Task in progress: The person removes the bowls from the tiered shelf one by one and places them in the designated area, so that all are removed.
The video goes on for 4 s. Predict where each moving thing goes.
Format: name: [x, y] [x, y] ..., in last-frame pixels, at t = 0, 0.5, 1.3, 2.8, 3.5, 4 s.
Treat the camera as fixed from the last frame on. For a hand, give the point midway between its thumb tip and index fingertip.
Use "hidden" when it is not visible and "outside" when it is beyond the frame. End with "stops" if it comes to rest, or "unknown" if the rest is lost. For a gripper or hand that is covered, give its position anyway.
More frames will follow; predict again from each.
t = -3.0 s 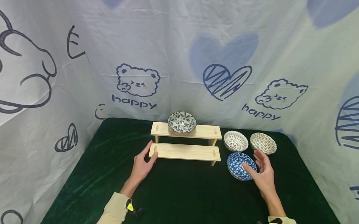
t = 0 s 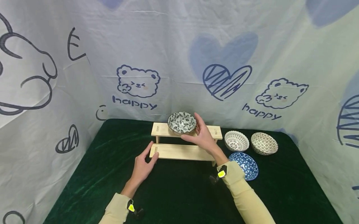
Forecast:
green leaf-patterned bowl: [182, 123] [182, 123] [182, 123] [187, 126] [196, 128] [203, 131]
right hand: [188, 123] [186, 122] [185, 123] [189, 125] [198, 128] [204, 131]

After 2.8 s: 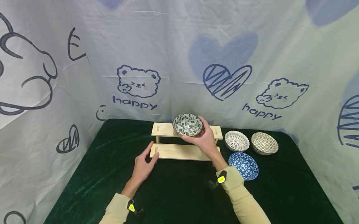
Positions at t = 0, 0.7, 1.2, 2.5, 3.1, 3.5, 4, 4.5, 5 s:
green leaf-patterned bowl: [187, 126] [197, 128] [203, 131] [224, 137] [239, 142] [249, 146] [260, 151] [269, 157] [275, 163]
right hand: [190, 125] [198, 128] [204, 131] [224, 137] [238, 141] [248, 145] [258, 150] [266, 156] [271, 161]

